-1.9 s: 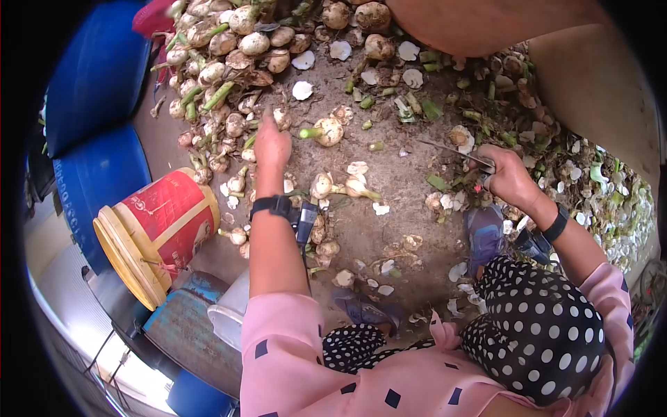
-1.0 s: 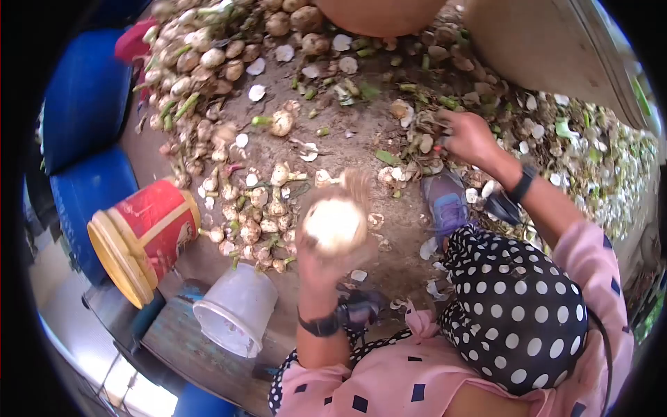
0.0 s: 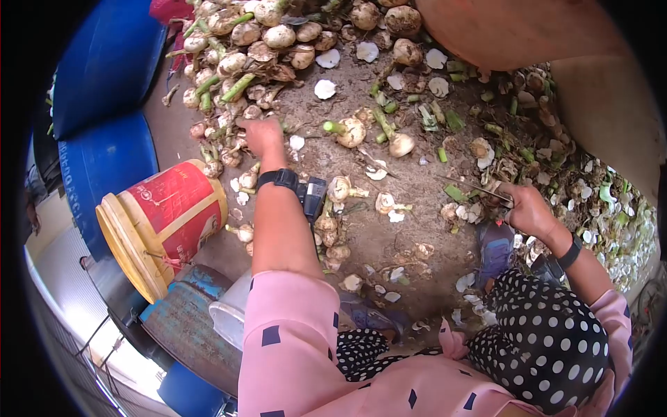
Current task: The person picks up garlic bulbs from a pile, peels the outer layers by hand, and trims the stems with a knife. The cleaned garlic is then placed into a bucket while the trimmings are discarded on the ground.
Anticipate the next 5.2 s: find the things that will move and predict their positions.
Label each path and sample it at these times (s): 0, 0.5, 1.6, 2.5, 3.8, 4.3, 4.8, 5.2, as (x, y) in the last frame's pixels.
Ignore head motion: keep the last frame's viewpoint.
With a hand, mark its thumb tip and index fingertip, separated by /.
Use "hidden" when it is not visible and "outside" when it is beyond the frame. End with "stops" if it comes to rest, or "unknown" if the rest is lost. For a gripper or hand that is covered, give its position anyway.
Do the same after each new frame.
curved knife: (479, 189) (439, 239) (457, 213) (481, 192) (456, 245) (502, 171) (499, 184) (453, 204)
white garlic bulb: hidden (415, 207) (451, 228) (332, 185) (337, 157) stops
small garlic bulb: hidden hidden hidden hidden (428, 201) (408, 190) stops
large garlic bulb: hidden hidden hidden hidden hidden hidden (245, 160) (369, 234)
left hand: (274, 114)/(237, 121) (437, 243)/(419, 212) (450, 214)/(453, 206) (334, 173)/(333, 169) (438, 233)/(446, 220) (253, 183)/(244, 175) (257, 166)/(239, 156) (348, 236)/(351, 201)
right hand: (505, 212)/(496, 197) (489, 233)/(484, 219) (492, 224)/(474, 200) (487, 207)/(478, 181) (500, 229)/(503, 222) (511, 191)/(506, 170) (511, 205)/(504, 183) (493, 222)/(480, 199)

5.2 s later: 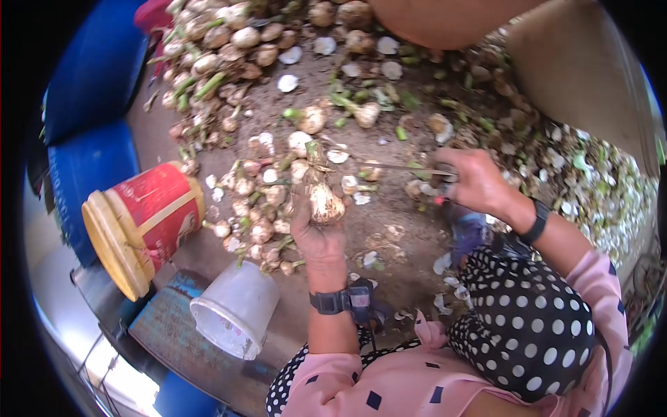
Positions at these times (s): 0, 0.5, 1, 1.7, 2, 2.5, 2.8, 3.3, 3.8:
curved knife: (406, 169) (450, 118) (420, 252) (405, 233) (472, 151) (459, 155) (453, 161) (452, 166) (459, 162)
large garlic bulb: (325, 203) (386, 214) (382, 168) (397, 202) (311, 210) hidden hidden hidden hidden
small garlic bulb: hidden hidden hidden hidden hidden hidden (219, 155) (174, 307) hidden
left hand: (303, 204)/(308, 175) (398, 222)/(385, 181) (391, 179)/(401, 165) (396, 216)/(383, 188) (327, 220)/(314, 195) (243, 124)/(233, 111) (210, 143)/(207, 148) (169, 305)/(169, 296) (177, 160)/(170, 155)
right hand: (450, 184)/(432, 161) (449, 177)/(438, 155) (452, 210)/(444, 202) (453, 197)/(453, 185) (477, 159)/(473, 132) (475, 167)/(466, 149) (469, 173)/(462, 158) (462, 175)/(455, 160) (470, 170)/(463, 155)

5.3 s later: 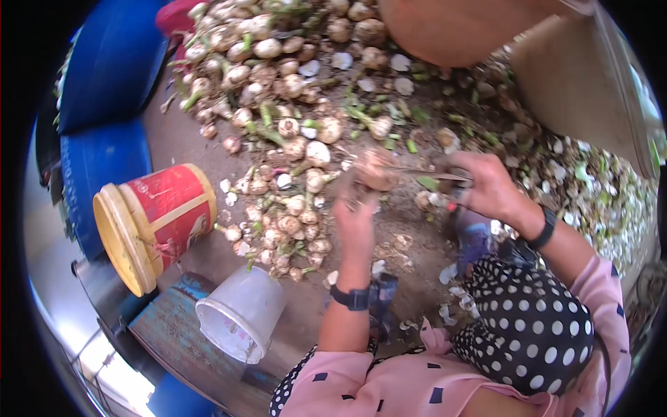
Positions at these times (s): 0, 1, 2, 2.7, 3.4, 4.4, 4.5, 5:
curved knife: (422, 173) (479, 107) (438, 156) (400, 210) (406, 229) (438, 189) (442, 192) (446, 164)
dirty garlic bulb: (373, 170) (435, 174) hidden hidden hidden hidden hidden hidden
garlic bulb with thick green stem: hidden hidden hidden (404, 193) (417, 203) (436, 244) (429, 259) (330, 217)
left hand: (377, 188)/(361, 170) (438, 192)/(442, 147) (276, 178)/(278, 154) (416, 214)/(397, 188) (429, 228)/(415, 205) (449, 254)/(447, 229) (435, 253)/(437, 239) (240, 163)/(232, 152)
right hand: (452, 193)/(442, 168) (466, 159)/(457, 153) (455, 183)/(453, 171) (452, 204)/(445, 191) (454, 211)/(457, 198) (455, 210)/(446, 188) (447, 216)/(438, 192) (465, 193)/(463, 181)

